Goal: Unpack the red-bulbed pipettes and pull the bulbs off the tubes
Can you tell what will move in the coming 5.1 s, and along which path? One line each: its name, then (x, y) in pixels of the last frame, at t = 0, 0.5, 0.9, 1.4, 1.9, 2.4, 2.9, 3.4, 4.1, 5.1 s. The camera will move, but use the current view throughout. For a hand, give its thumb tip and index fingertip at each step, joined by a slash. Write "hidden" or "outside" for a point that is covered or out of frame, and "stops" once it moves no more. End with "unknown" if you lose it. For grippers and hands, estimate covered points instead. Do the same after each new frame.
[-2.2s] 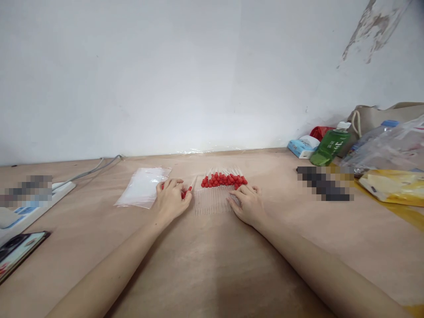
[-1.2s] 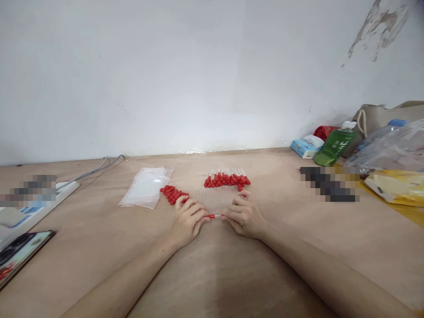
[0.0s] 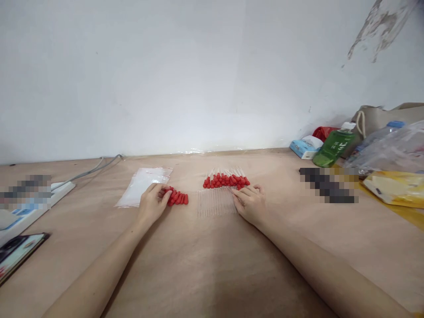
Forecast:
clear pipette tube: (230, 190) (227, 203) hidden hidden hidden hidden hidden hidden hidden hidden
red pipette bulb: hidden hidden (215, 177) (205, 169) (204, 209) (207, 217) (207, 220) (161, 192) (165, 190) hidden
clear pipette tube: hidden hidden hidden hidden (221, 204) (217, 217) (218, 219) (233, 193) (235, 198) hidden
left hand: (170, 191)/(170, 191) (168, 189)/(172, 186) (219, 180)/(219, 174) (211, 168)/(210, 168) (200, 214)/(202, 205) (208, 220)/(210, 216) (206, 222)/(208, 220) (164, 192)/(167, 186) (175, 190)/(175, 190) (220, 180)/(218, 179)
right hand: (236, 194)/(231, 192) (227, 200)/(228, 196) (223, 205)/(230, 201) (228, 198)/(230, 195) (225, 212)/(224, 192) (224, 216)/(222, 216) (226, 219)/(222, 218) (242, 194)/(239, 194) (239, 196)/(236, 193) (245, 192)/(241, 192)

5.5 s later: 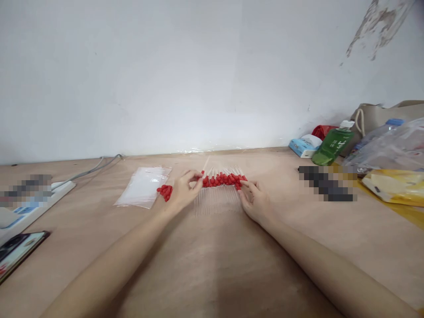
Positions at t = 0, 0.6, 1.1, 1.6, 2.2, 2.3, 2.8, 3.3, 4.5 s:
red pipette bulb: (202, 174) (204, 215) (204, 220) (187, 216) (199, 209) (209, 206) (219, 180) hidden hidden
clear pipette tube: (207, 163) (217, 214) (215, 219) (230, 191) (228, 197) hidden hidden hidden hidden
red pipette bulb: hidden hidden hidden hidden hidden hidden hidden (217, 174) (200, 215)
left hand: (200, 180)/(203, 178) (204, 221)/(209, 210) (202, 223)/(202, 221) (182, 220)/(188, 214) (196, 216)/(200, 208) (205, 211)/(207, 205) (225, 182)/(225, 179) (225, 176)/(223, 176) (199, 219)/(204, 210)
right hand: (241, 191)/(240, 182) (224, 213)/(221, 213) (222, 218)/(221, 219) (238, 193)/(235, 193) (223, 201)/(227, 190) (224, 201)/(225, 190) (244, 190)/(243, 190) (246, 189)/(245, 195) (220, 220)/(217, 215)

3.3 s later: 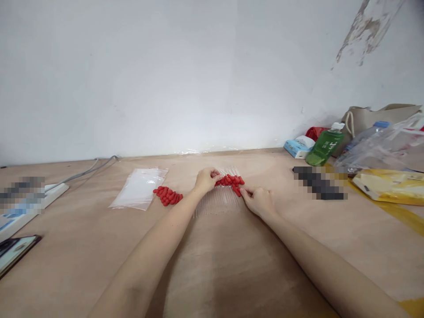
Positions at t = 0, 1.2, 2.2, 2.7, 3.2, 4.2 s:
red pipette bulb: (214, 175) (197, 216) (185, 208) (190, 207) hidden hidden
clear pipette tube: hidden (211, 217) (222, 192) (221, 200) hidden hidden
left hand: (222, 177)/(220, 176) (196, 220)/(200, 210) (181, 213)/(190, 201) (187, 216)/(189, 206) (218, 191)/(218, 189) (192, 208)/(194, 201)
right hand: (242, 190)/(241, 195) (216, 220)/(213, 216) (225, 194)/(221, 192) (218, 198)/(219, 190) (233, 184)/(233, 179) (247, 182)/(244, 179)

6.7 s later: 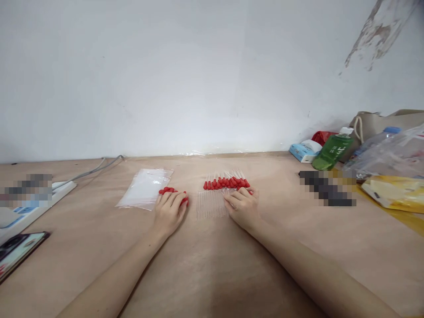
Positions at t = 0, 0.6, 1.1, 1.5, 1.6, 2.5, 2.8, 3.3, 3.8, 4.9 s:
red pipette bulb: hidden hidden (210, 181) (207, 179) (205, 182) (207, 222) (207, 224) (198, 216) (172, 181) (163, 190)
clear pipette tube: hidden hidden hidden (209, 171) (207, 172) (218, 221) (217, 222) (230, 199) (235, 199) (231, 203)
left hand: (185, 201)/(187, 197) (188, 207)/(189, 202) (218, 183)/(212, 185) (208, 181)/(206, 186) (204, 186)/(203, 189) (207, 222)/(208, 222) (204, 223)/(207, 226) (196, 218)/(199, 216) (170, 186)/(166, 173) (173, 184)/(172, 185)
right hand: (227, 197)/(225, 199) (220, 222)/(222, 198) (225, 217)/(225, 198) (226, 216)/(228, 196) (226, 214)/(228, 193) (224, 220)/(224, 221) (225, 220)/(223, 220) (238, 201)/(235, 201) (239, 195)/(236, 196) (231, 199)/(232, 195)

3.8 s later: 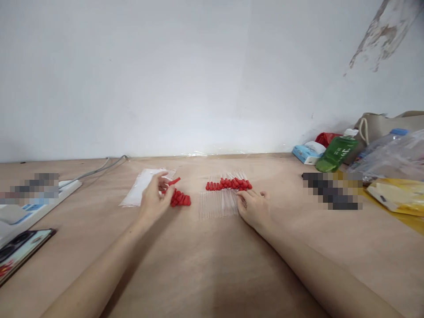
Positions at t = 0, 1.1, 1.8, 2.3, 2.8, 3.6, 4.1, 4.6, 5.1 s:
red pipette bulb: (174, 181) (166, 190) hidden hidden hidden hidden hidden hidden hidden
red pipette bulb: hidden hidden (216, 175) (204, 202) (211, 219) (205, 219) (191, 199) (162, 180) (161, 190)
clear pipette tube: hidden hidden hidden (219, 197) (221, 219) (223, 215) (241, 194) (234, 204) hidden
left hand: (173, 186)/(169, 173) (175, 185)/(175, 185) (223, 171)/(222, 168) (201, 204)/(203, 199) (210, 223)/(214, 215) (203, 221)/(205, 222) (188, 204)/(192, 193) (159, 182)/(154, 179) (157, 182)/(159, 182)
right hand: (241, 196)/(238, 197) (233, 200)/(234, 196) (243, 194)/(240, 194) (232, 207)/(237, 186) (226, 221)/(221, 216) (234, 214)/(229, 213) (245, 195)/(241, 194) (234, 202)/(235, 199) (231, 206)/(234, 197)

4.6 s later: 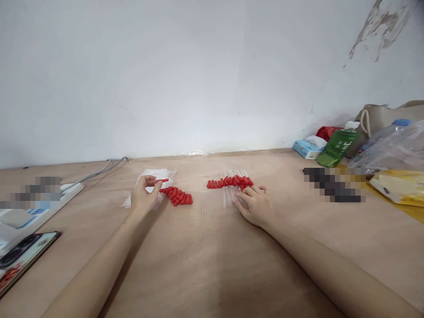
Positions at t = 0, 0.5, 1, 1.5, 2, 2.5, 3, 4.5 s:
red pipette bulb: (163, 180) (162, 190) hidden hidden hidden hidden hidden hidden
red pipette bulb: hidden (209, 185) (208, 183) (208, 195) (207, 212) (212, 218) (199, 206) (162, 190)
clear pipette tube: hidden hidden hidden (206, 162) (220, 211) (222, 219) (240, 193) (235, 203)
left hand: (160, 182)/(155, 179) (158, 182)/(160, 182) (210, 175)/(207, 176) (207, 167)/(205, 166) (208, 214)/(210, 212) (213, 221)/(210, 222) (196, 211)/(201, 205) (162, 180)/(161, 182)
right hand: (235, 199)/(236, 196) (233, 203)/(235, 194) (247, 189)/(243, 194) (248, 188)/(244, 187) (228, 214)/(223, 206) (229, 218)/(229, 219) (244, 195)/(240, 191) (234, 200)/(235, 194)

